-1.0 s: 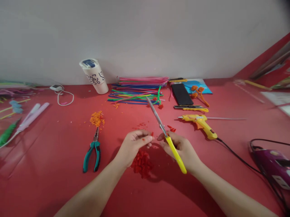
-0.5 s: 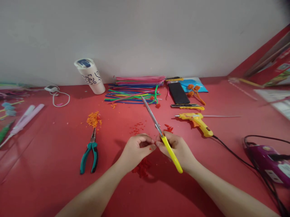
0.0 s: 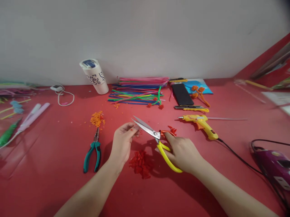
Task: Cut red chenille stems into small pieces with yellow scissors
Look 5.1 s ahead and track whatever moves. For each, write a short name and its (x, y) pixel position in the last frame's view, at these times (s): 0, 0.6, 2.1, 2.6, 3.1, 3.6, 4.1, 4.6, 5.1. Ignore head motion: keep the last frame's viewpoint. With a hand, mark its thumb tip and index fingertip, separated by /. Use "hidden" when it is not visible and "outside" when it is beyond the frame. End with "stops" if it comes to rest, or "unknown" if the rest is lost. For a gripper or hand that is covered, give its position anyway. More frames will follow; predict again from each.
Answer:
yellow-handled scissors: (159, 139) (158, 140) (161, 139) (170, 134) (167, 135) (160, 138) (158, 142) stops
small red chenille piece: (137, 125) (134, 123) (144, 126) (160, 147) (159, 147) (140, 125) (135, 122) stops
left hand: (139, 127)/(137, 127) (135, 126)/(135, 126) (144, 130)/(144, 130) (162, 151)/(163, 152) (159, 149)/(160, 150) (141, 128)/(139, 127) (136, 126)/(134, 125) stops
right hand: (159, 146)/(165, 143) (159, 147)/(165, 143) (158, 146)/(166, 148) (161, 147)/(163, 149) (162, 147)/(163, 147) stops

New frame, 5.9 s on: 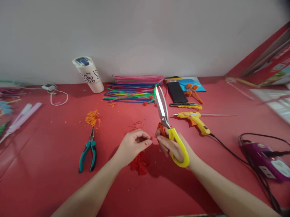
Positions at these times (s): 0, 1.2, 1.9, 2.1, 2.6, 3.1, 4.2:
yellow-handled scissors: hidden (173, 116) (168, 120) (169, 120) (169, 120) (169, 120) (155, 128)
red chenille fuzz trimmings: (136, 125) (138, 128) hidden hidden hidden hidden (115, 125)
left hand: (152, 141)/(151, 142) (132, 130)/(137, 129) (152, 140)/(143, 117) (148, 128)/(140, 112) (143, 119)/(133, 105) (137, 121)/(129, 107) (139, 142)/(142, 145)

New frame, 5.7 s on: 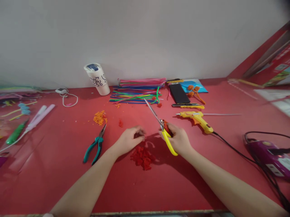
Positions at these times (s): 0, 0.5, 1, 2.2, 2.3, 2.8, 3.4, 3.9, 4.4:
yellow-handled scissors: (164, 128) (165, 126) (165, 126) (161, 128) (160, 131) (158, 134) stops
small red chenille piece: (143, 136) (156, 133) (153, 134) (140, 122) (140, 122) (137, 121) (136, 119) stops
left hand: (144, 138)/(146, 137) (155, 136)/(154, 131) (152, 133)/(150, 131) (141, 124)/(139, 125) (141, 124)/(140, 125) (140, 124)/(139, 125) (138, 122)/(137, 122) stops
right hand: (160, 133)/(163, 135) (157, 133)/(159, 135) (155, 134)/(157, 134) (160, 135)/(166, 134) (160, 135)/(166, 135) (158, 140)/(164, 138) stops

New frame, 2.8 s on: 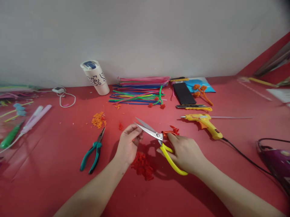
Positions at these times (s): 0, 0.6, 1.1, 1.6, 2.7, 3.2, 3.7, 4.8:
yellow-handled scissors: (161, 140) (161, 141) (160, 142) (160, 142) (160, 141) (171, 131) (168, 133) (162, 139)
small red chenille piece: (138, 126) (137, 124) (136, 125) (135, 125) (134, 125) (159, 143) (159, 144) (138, 125)
left hand: (141, 130)/(140, 131) (139, 127)/(138, 128) (138, 128)/(138, 128) (137, 127)/(137, 127) (137, 126)/(137, 126) (158, 142)/(158, 144) (160, 146)/(160, 147) (139, 127)/(139, 128)
right hand: (161, 147)/(168, 144) (161, 146)/(169, 145) (160, 148)/(169, 144) (160, 148)/(169, 145) (161, 146)/(170, 145) (160, 140)/(160, 139) (159, 144)/(161, 145) (162, 145)/(169, 142)

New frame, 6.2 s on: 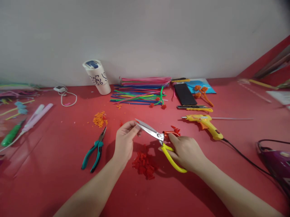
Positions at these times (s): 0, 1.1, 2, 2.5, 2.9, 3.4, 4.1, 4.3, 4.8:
yellow-handled scissors: (162, 141) (168, 135) (166, 135) (167, 136) (161, 140) (160, 141) stops
small red chenille piece: (137, 123) (155, 136) (159, 143) (151, 131) (138, 124) (136, 123) stops
left hand: (140, 125)/(140, 126) (156, 138)/(156, 139) (159, 146)/(161, 146) (152, 135)/(151, 134) (139, 127)/(139, 128) (138, 126)/(138, 125) (137, 127)/(137, 127) stops
right hand: (162, 147)/(170, 143) (160, 143)/(164, 143) (162, 145)/(165, 145) (162, 145)/(168, 145) (160, 147)/(168, 144) (160, 147)/(168, 144) (159, 148)/(166, 146) stops

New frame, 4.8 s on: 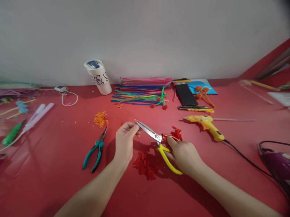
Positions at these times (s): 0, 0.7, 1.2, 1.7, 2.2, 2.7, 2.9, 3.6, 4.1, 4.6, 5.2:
yellow-handled scissors: (160, 142) (172, 132) (176, 130) (172, 134) (174, 132) (173, 132) (174, 132) (176, 124) (182, 124) (167, 134) (166, 136)
small red chenille piece: (136, 123) (158, 139) (162, 143) (162, 142) (163, 145) (161, 143) (163, 143) hidden hidden hidden hidden
small red chenille piece: hidden hidden hidden hidden hidden hidden hidden hidden (154, 137) (160, 141) (161, 144)
left hand: (138, 126)/(138, 128) (158, 141)/(158, 142) (162, 143)/(161, 144) (163, 144)/(164, 149) (163, 145)/(162, 147) (161, 146)/(158, 147) (159, 144)/(156, 146) (149, 148)/(152, 152) (155, 139)/(154, 136) (161, 142)/(157, 137) (163, 147)/(160, 146)
right hand: (161, 147)/(169, 147) (161, 140)/(165, 142) (163, 139)/(164, 142) (163, 145)/(165, 147) (165, 141)/(167, 145) (163, 142)/(164, 143) (167, 140)/(169, 142) (178, 130)/(186, 133) (171, 133)/(173, 135) (161, 145)/(162, 144) (162, 145)/(166, 146)

